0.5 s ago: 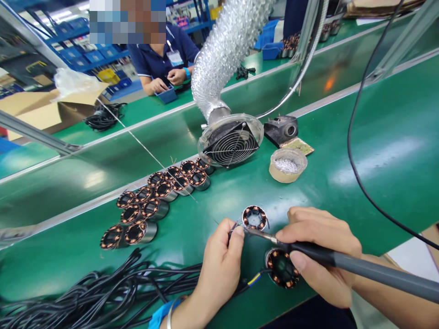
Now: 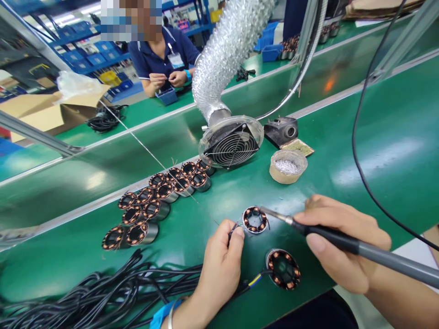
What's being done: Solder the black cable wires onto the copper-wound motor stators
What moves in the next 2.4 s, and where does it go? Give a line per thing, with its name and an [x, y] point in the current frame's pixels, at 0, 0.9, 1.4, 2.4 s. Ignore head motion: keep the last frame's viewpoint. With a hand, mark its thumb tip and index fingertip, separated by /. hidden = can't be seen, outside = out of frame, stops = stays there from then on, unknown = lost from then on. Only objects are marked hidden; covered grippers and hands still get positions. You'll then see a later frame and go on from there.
soldering iron with gray handle: [357, 247] [266, 231] [262, 231] [275, 236]
left hand: [239, 226]/[239, 244] [241, 219]/[235, 237] [241, 221]/[233, 237] [238, 221]/[237, 228]
right hand: [310, 232]/[296, 221] [248, 220]/[235, 218] [246, 218]/[232, 213] [250, 224]/[240, 223]

